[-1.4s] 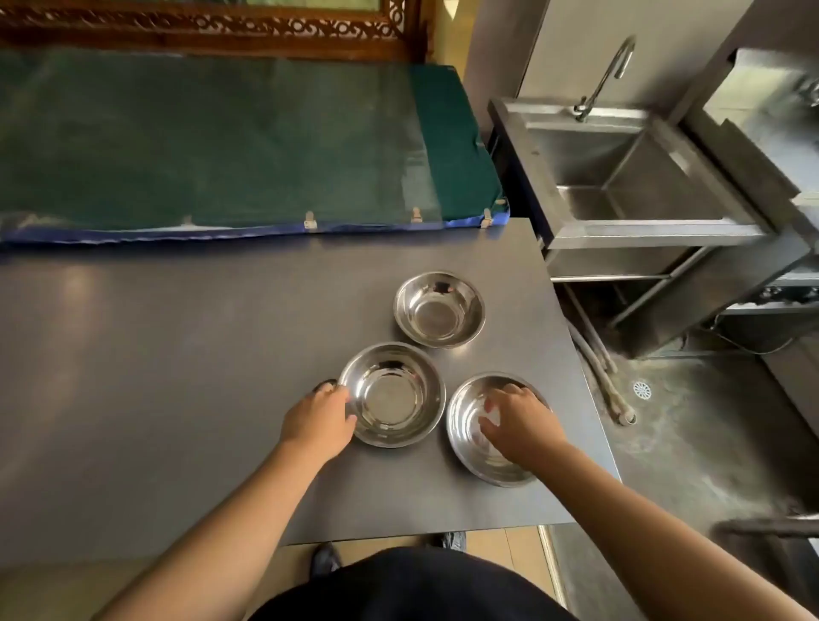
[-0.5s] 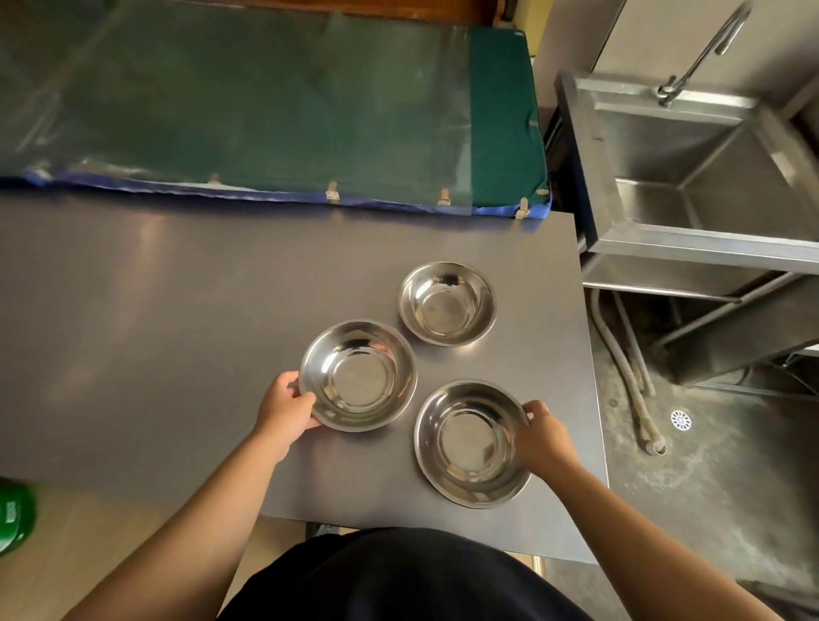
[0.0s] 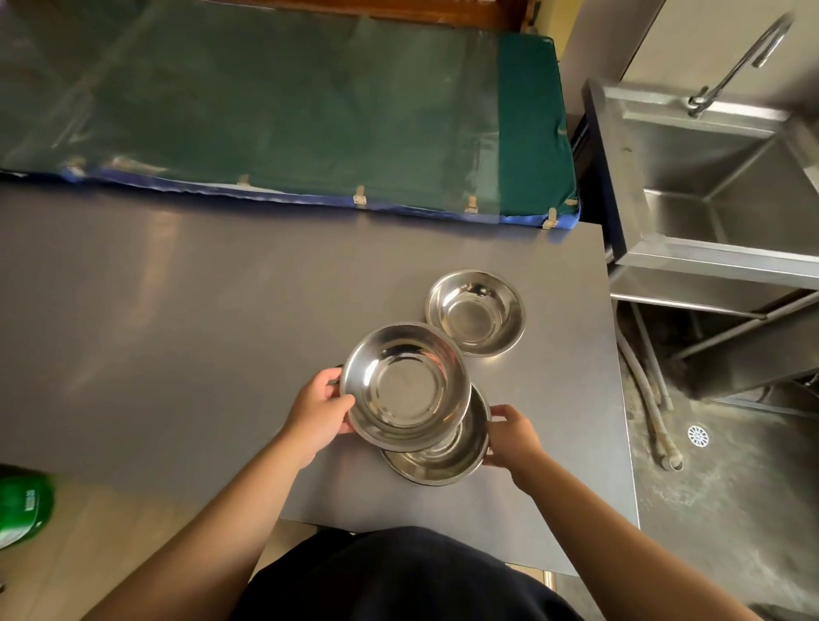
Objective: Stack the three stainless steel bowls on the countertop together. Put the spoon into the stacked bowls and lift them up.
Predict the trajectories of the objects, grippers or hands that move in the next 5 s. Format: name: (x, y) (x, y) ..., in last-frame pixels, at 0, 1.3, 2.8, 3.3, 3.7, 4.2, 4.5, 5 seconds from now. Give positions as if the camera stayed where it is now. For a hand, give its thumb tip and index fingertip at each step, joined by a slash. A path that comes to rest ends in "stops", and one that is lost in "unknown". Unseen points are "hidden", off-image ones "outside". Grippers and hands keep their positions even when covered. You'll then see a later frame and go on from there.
stainless steel bowl: (406, 387) (415, 408) hidden hidden hidden hidden hidden hidden
stainless steel bowl: (475, 312) (474, 312) (445, 385) (444, 389) (442, 390) (434, 394) stops
metal spoon: hidden (312, 399) (312, 399) (312, 399) (312, 399) (319, 399) (335, 388) (405, 391)
left hand: (347, 401)/(351, 375) (360, 399)/(362, 373) (396, 383)/(395, 373) (361, 398)/(362, 387) (301, 414)/(300, 397) (304, 417)/(303, 418) (321, 409)/(320, 413) (380, 401)/(378, 405)
right hand: (479, 431)/(483, 417) (499, 338)/(502, 335) (501, 389)/(485, 370) (498, 392)/(493, 370) (488, 398)/(493, 377) (468, 424)/(491, 397) (462, 419)/(487, 399) (467, 411)/(487, 398)

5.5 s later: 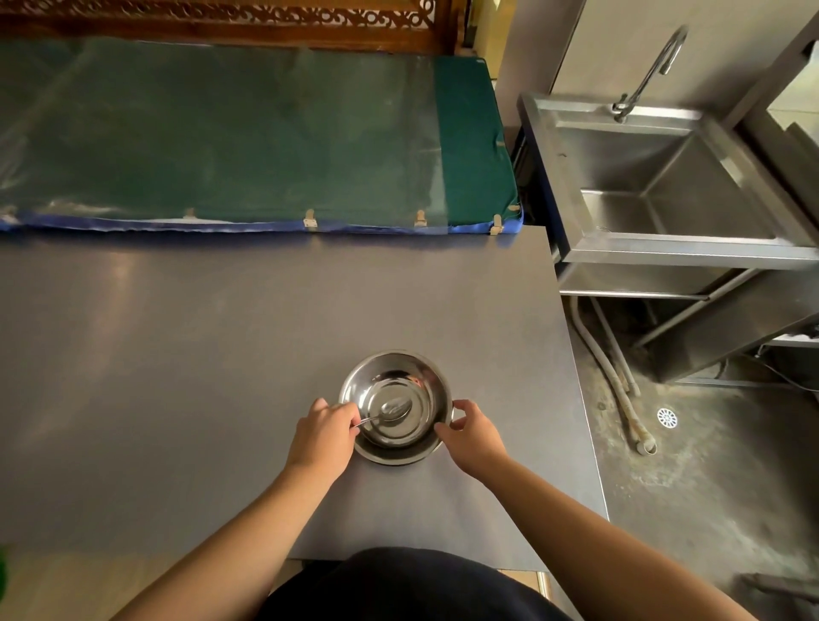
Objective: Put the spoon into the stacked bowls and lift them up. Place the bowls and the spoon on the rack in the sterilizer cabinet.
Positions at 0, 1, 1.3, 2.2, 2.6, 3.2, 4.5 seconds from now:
stainless steel bowl: (395, 407) (395, 408) (395, 407) (474, 422) (722, 581) hidden hidden
metal spoon: (375, 416) (378, 418) (377, 417) (446, 431) (681, 586) hidden hidden
left hand: (356, 424)/(352, 428) (352, 397)/(336, 371) (356, 389)/(359, 383) (432, 376)/(440, 371) (642, 507)/(663, 495) outside unknown
right hand: (436, 423)/(451, 405) (445, 414)/(461, 393) (445, 426)/(454, 406) (532, 464)/(543, 439) outside unknown

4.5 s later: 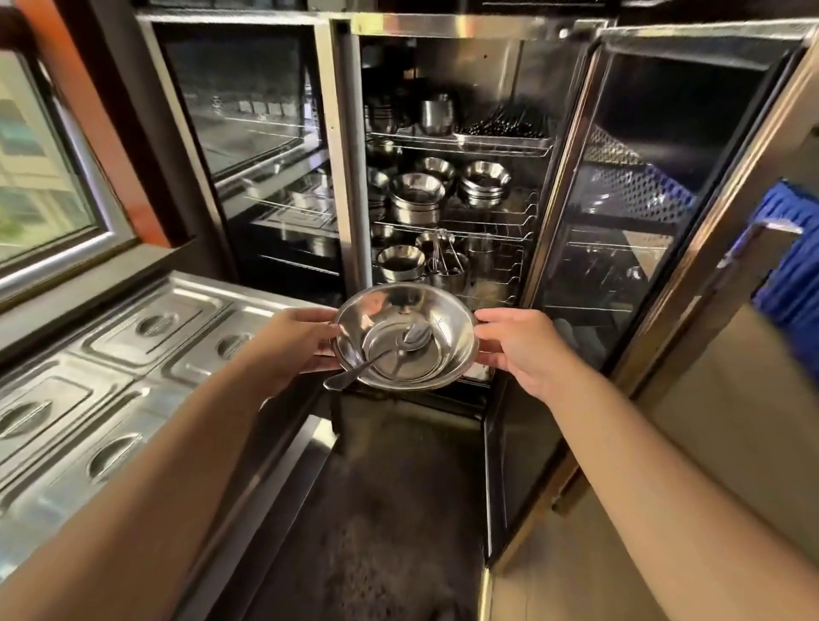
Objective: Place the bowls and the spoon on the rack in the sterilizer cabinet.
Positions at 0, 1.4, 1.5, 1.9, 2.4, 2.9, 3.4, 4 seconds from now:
stainless steel bowl: (406, 337) (488, 203) (490, 201) (497, 213) (499, 223) stops
metal spoon: (380, 356) (473, 207) (475, 205) (483, 217) (487, 226) (490, 227) (477, 233) (471, 223)
left hand: (341, 334)/(351, 326) (455, 185)/(458, 182) (459, 181)/(461, 182) (471, 190)/(468, 194) (477, 201)/(475, 206) (479, 204)/(474, 209) (462, 219)/(460, 217) (441, 246)/(445, 226)
right hand: (473, 338)/(473, 319) (517, 200)/(524, 196) (518, 199)/(519, 193) (521, 210)/(517, 206) (522, 218)/(522, 221) (521, 215)/(531, 216) (487, 224)/(483, 218) (486, 217)/(480, 219)

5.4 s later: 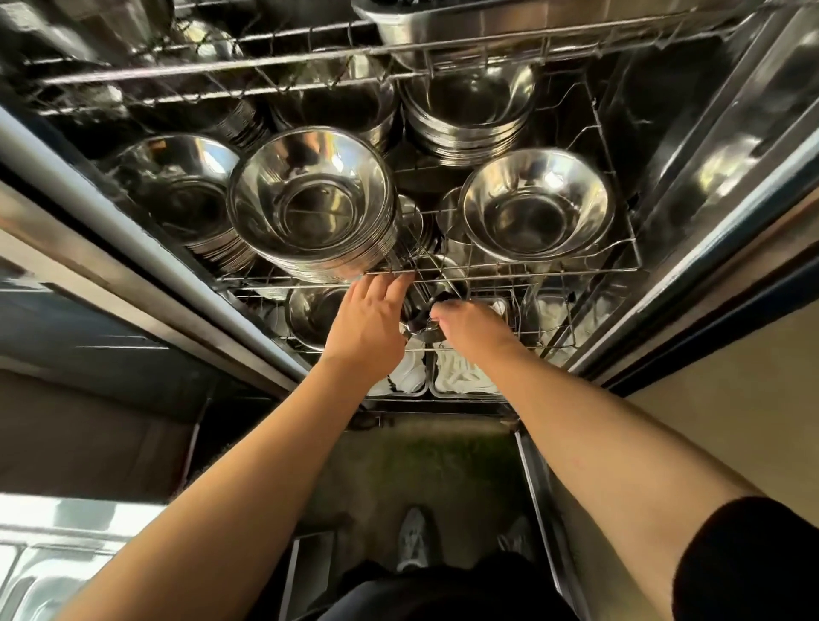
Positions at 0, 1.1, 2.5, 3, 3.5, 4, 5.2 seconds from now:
stainless steel bowl: (536, 205) (536, 205) (493, 218) (474, 220) stops
left hand: (391, 322)/(403, 267) (418, 329)/(403, 268) (476, 266)/(446, 223) (480, 279)/(440, 216) (471, 274)/(441, 220) (465, 273)/(439, 225) (581, 396)/(576, 345)
right hand: (444, 317)/(436, 314) (474, 326)/(467, 322) (536, 200)/(552, 184) (482, 257)/(517, 177) (484, 285)/(518, 186) (474, 285)/(519, 186) (714, 439)/(735, 398)

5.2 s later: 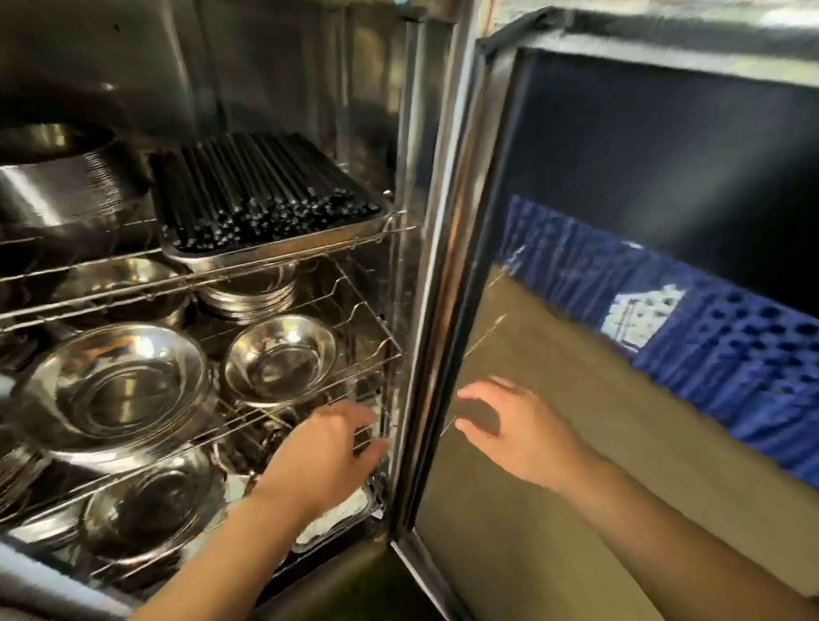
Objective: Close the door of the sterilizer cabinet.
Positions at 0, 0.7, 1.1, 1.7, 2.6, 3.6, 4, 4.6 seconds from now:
glass sterilizer cabinet door: (627, 333) (627, 333) (603, 407) (554, 442) (379, 478) (295, 346) (298, 318) (267, 305)
left hand: (392, 435)/(379, 409) outside outside unknown
right hand: (458, 423)/(459, 398) outside outside outside unknown

